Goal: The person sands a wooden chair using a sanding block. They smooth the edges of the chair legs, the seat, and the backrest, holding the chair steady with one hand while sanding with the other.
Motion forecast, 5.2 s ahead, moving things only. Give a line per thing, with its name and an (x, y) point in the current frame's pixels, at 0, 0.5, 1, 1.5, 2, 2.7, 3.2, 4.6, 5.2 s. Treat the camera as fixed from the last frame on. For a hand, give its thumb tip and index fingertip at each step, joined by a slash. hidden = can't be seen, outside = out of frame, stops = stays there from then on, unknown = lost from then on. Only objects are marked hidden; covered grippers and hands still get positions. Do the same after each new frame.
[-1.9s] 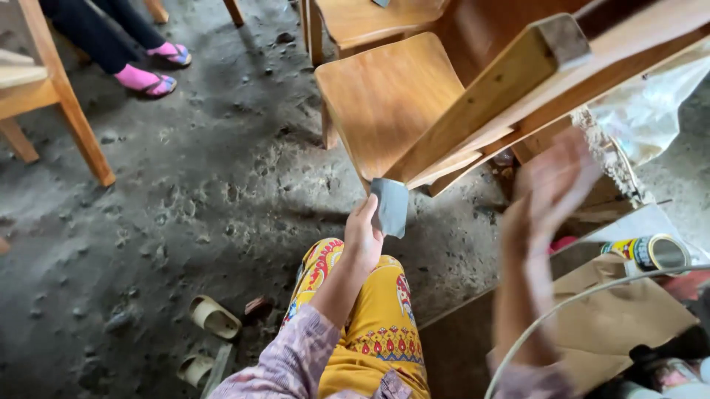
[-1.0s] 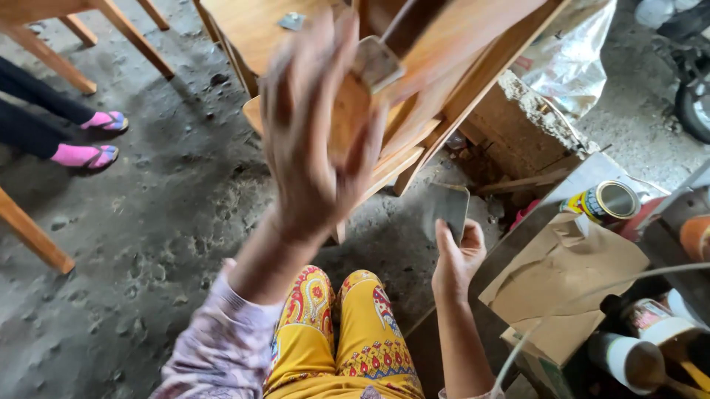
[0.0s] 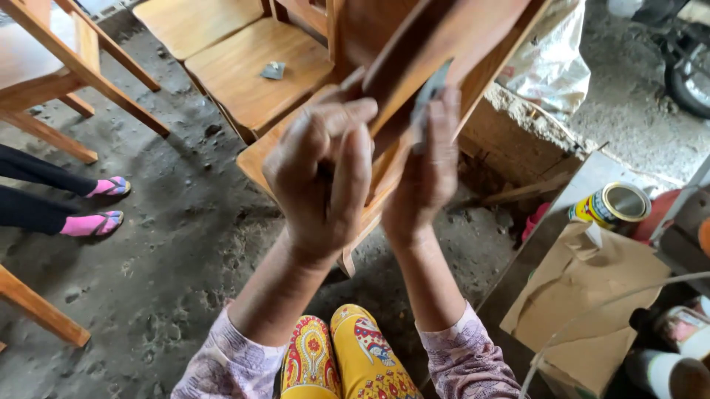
grey sanding block: (430, 98) (518, 14) (526, 17) (428, 103) (451, 65) (474, 55) (411, 144) (464, 65) (383, 166)
left hand: (356, 130)/(363, 112) (346, 158)/(366, 149) (344, 160)/(365, 148) (345, 158)/(357, 146) (350, 158)/(363, 143) (351, 105)/(365, 97) (357, 113)/(355, 106) (354, 158)/(360, 140) (351, 154)/(360, 138)
right hand: (422, 146)/(437, 109) (491, 69)/(517, 27) (512, 58)/(529, 16) (429, 127)/(441, 96) (473, 106)/(486, 53) (465, 94)/(474, 63) (407, 160)/(417, 135) (445, 107)/(460, 75) (384, 185)/(385, 164)

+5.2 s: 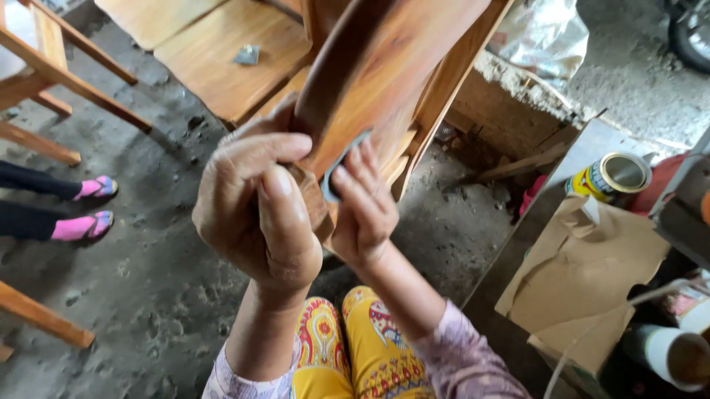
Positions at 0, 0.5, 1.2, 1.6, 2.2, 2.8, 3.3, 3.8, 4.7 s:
grey sanding block: (344, 166) (456, 31) (409, 121) (396, 146) (412, 129) (413, 127) (390, 141) (391, 129) (423, 99)
left hand: (270, 177)/(292, 150) (270, 174)/(294, 149) (270, 173)/(291, 149) (278, 173)/(289, 149) (283, 179)/(285, 147) (284, 174)/(285, 145) (288, 175)/(289, 147) (289, 187)/(289, 153) (269, 163)/(270, 137)
right hand: (347, 188)/(346, 164) (446, 64)/(462, 26) unknown

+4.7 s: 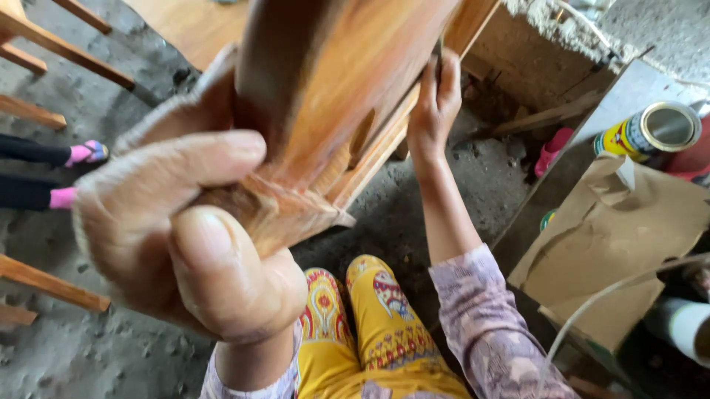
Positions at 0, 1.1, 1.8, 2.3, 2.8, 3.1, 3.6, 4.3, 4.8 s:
grey sanding block: (438, 58) (452, 35) (399, 116) (392, 148) (384, 148) (405, 144) (446, 218) (351, 311) (286, 344)
left hand: (193, 215)/(209, 152) (259, 177)/(262, 132) (223, 232)/(252, 165) (224, 229)/(263, 155) (234, 244)/(263, 158) (247, 265)/(280, 171) (333, 250)/(241, 231) (354, 310)/(349, 313) (279, 343)/(270, 348)
right hand: (438, 63)/(430, 59) (449, 45)/(445, 33) (401, 126)/(407, 111) (386, 140)/(385, 137) (410, 120)/(400, 132) (430, 117)/(423, 116) (473, 176)/(450, 198) (362, 291)/(355, 294) unknown

